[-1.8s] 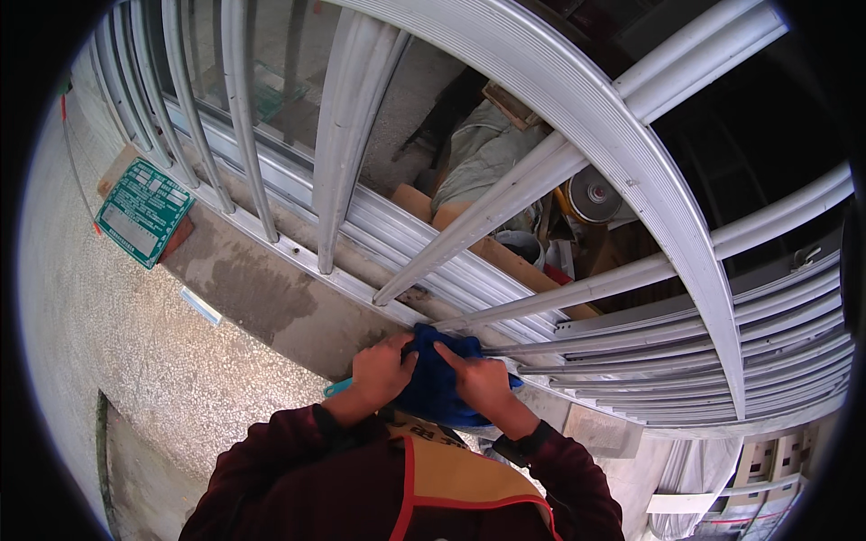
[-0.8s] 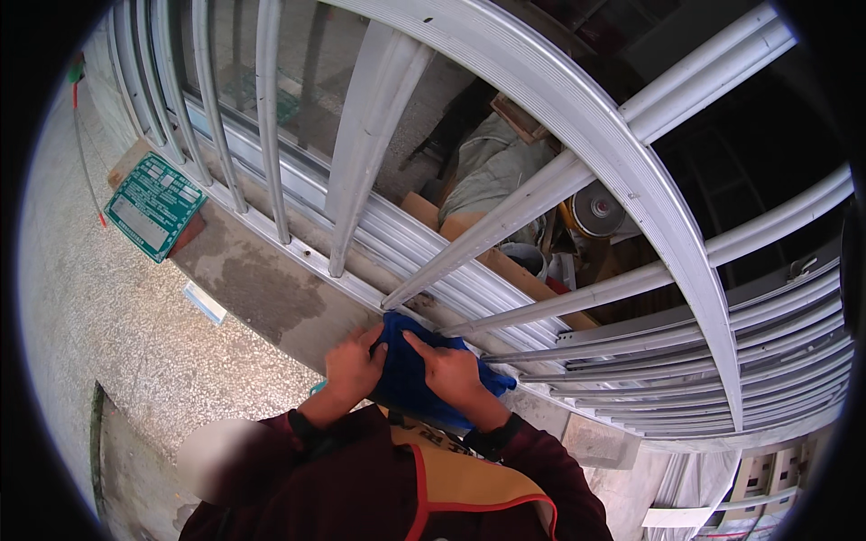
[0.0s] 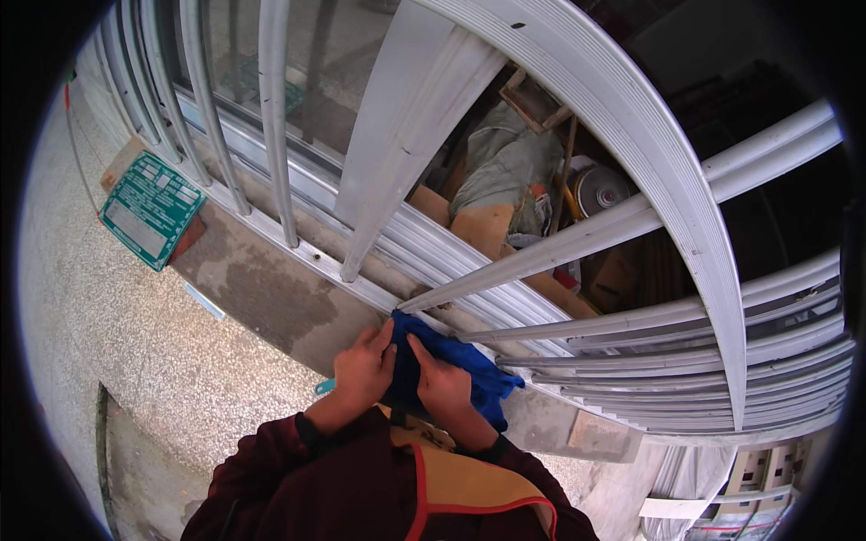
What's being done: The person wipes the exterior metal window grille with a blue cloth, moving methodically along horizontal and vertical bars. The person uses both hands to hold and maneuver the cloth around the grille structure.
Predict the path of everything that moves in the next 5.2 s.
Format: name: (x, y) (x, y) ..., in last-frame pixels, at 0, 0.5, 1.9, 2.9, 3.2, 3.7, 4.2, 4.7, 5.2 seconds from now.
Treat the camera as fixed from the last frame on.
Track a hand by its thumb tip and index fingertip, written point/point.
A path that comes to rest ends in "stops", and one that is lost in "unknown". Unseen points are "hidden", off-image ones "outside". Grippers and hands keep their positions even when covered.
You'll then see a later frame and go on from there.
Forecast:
blue cloth: (444, 362) (449, 366) (460, 371) (464, 368) (468, 370) (472, 374) (473, 373) (483, 391) (529, 419)
left hand: (393, 349)/(391, 322) (396, 346)/(396, 320) (404, 353)/(405, 328) (413, 347)/(411, 320) (425, 359)/(425, 331) (434, 355)/(440, 332) (433, 351)/(439, 327) (485, 427)/(506, 409) (525, 426)/(534, 417)
right hand: (426, 365)/(412, 336) (412, 373)/(405, 334) (414, 382)/(413, 342) (428, 366)/(422, 333) (440, 381)/(434, 346) (438, 384)/(445, 345) (441, 375)/(445, 338) (494, 422)/(499, 405) (533, 430)/(537, 417)

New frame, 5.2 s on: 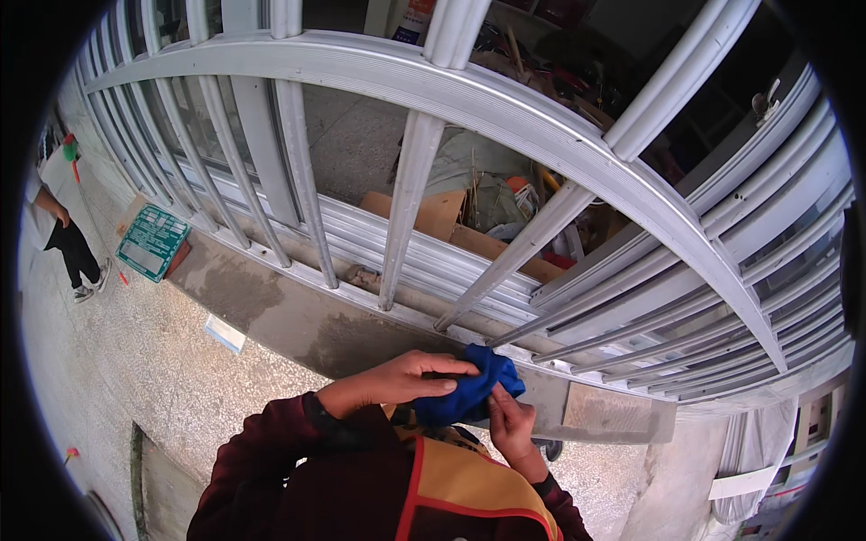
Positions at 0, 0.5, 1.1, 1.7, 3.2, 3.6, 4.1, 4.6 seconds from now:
blue cloth: (471, 383) (441, 373) (443, 374) (418, 366) (461, 386) (439, 376) stops
left hand: (452, 384)/(470, 376) (433, 333)/(419, 343) (431, 330)/(433, 346) (405, 319)/(411, 336) (482, 374)/(479, 390) (450, 341)/(452, 354) (446, 337)/(447, 347) (439, 334)/(442, 348)
right hand: (491, 400)/(488, 383) (469, 361)/(446, 342) (467, 356)/(439, 337) (439, 349)/(414, 330) (488, 413)/(488, 387) (459, 378)/(453, 348) (464, 368)/(450, 341) (465, 365)/(446, 341)

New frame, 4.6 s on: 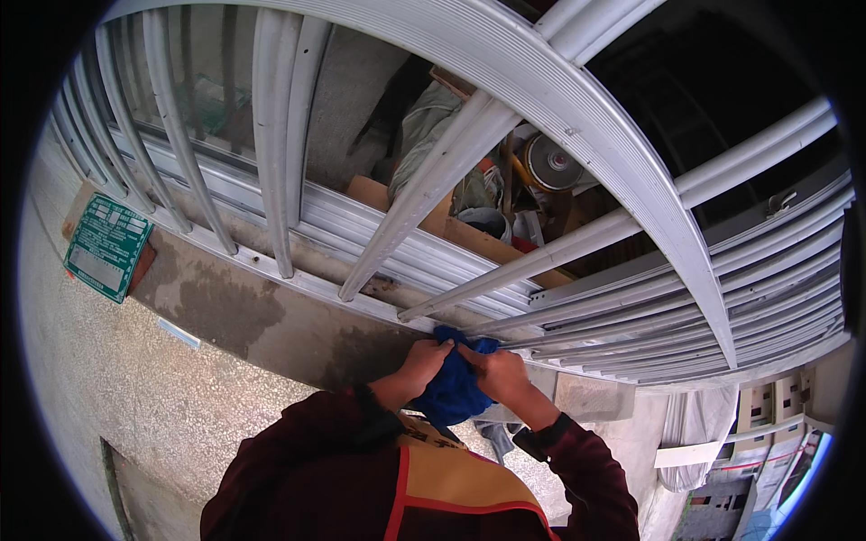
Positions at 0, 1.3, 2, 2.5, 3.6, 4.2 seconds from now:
blue cloth: (452, 380) (436, 371) (463, 381) stops
left hand: (446, 337)/(448, 349) (432, 337)/(432, 351) (469, 349)/(453, 364) (472, 353)/(458, 370) (471, 350)/(466, 370) (463, 353)/(464, 367)
right hand: (478, 368)/(457, 345) (462, 372)/(443, 345) (485, 390)/(478, 358) (504, 374)/(483, 356) (507, 371)/(485, 353) (495, 371)/(476, 353)

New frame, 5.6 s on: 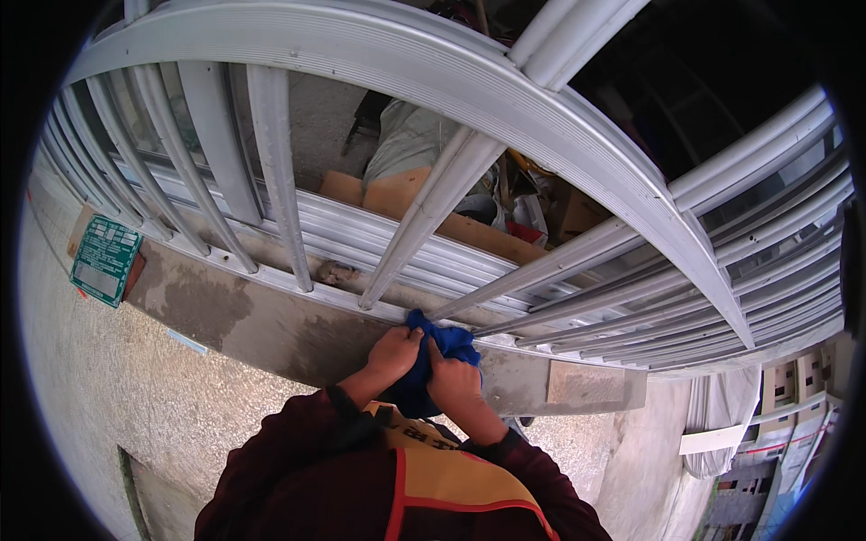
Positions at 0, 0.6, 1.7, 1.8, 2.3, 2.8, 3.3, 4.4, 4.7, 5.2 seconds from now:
blue cloth: (429, 360) (435, 369) (433, 369) (436, 371) (438, 368) (584, 423) (521, 390) (505, 387) stops
left hand: (416, 326)/(408, 342) (433, 347)/(421, 361) (446, 338)/(434, 354) (446, 339)/(434, 354) (449, 342)/(434, 355) (612, 458)/(595, 456) (516, 371)/(514, 380) (498, 349)/(485, 367) (499, 346)/(488, 360) (497, 344)/(487, 356)
right hand: (433, 375)/(429, 336) (447, 387)/(439, 355) (461, 375)/(454, 342) (462, 375)/(454, 343) (456, 366)/(453, 346) (601, 447)/(596, 431) (536, 377)/(534, 368) (526, 378)/(514, 360) stops

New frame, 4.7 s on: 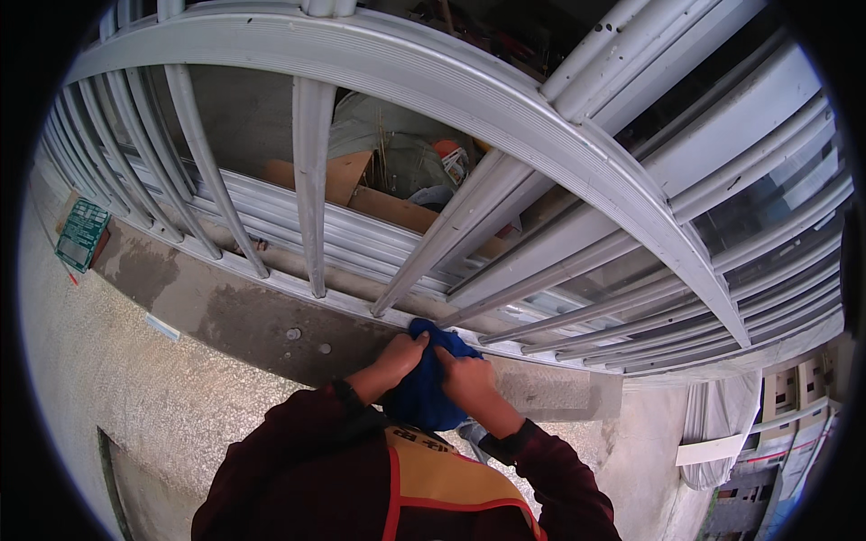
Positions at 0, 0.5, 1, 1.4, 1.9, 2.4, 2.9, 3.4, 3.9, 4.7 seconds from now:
blue cloth: (426, 379) (426, 376) (432, 373) (434, 374) (410, 374) (384, 367) (371, 361) (397, 359) (398, 357) (406, 370)
left hand: (426, 334)/(417, 351) (420, 331)/(415, 345) (415, 328)/(413, 339) (413, 329)/(413, 344) (388, 331)/(394, 347) (355, 317)/(363, 338) (354, 319)/(356, 336) (372, 321)/(362, 339) (368, 310)/(361, 330) (401, 331)/(400, 352)
right hand: (447, 372)/(436, 348) (449, 366)/(434, 346) (454, 351)/(434, 337) (454, 351)/(435, 338) (419, 356)/(403, 343) (390, 344)/(376, 329) (381, 345)/(365, 326) (375, 374)/(384, 348) (369, 362)/(377, 335) (427, 348)/(413, 329)

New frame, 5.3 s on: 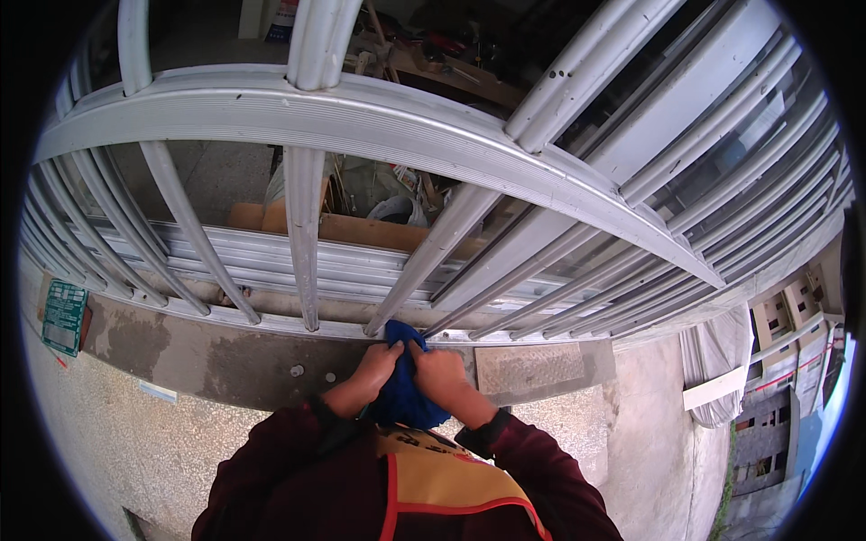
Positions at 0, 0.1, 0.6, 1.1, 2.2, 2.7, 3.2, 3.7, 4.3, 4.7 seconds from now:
blue cloth: (403, 379) (419, 381) (409, 386) (483, 386) (536, 428) (517, 400) (479, 389) (485, 388) (483, 385) (474, 382)
left hand: (401, 343)/(406, 356) (423, 355)/(422, 371) (423, 358)/(417, 373) (522, 410)/(509, 405) (541, 418)/(519, 432) (515, 401)/(516, 408) (473, 355)/(470, 385) (480, 342)/(477, 372) (475, 341)/(482, 365) (456, 342)/(464, 358)
right hand: (421, 367)/(414, 347) (438, 381)/(433, 358) (431, 384)/(431, 362) (516, 400)/(508, 386) (555, 443)/(552, 444) (534, 393)/(533, 380) (497, 358)/(476, 343) (508, 359)/(482, 342) (507, 358)/(482, 344) (493, 357)/(464, 342)

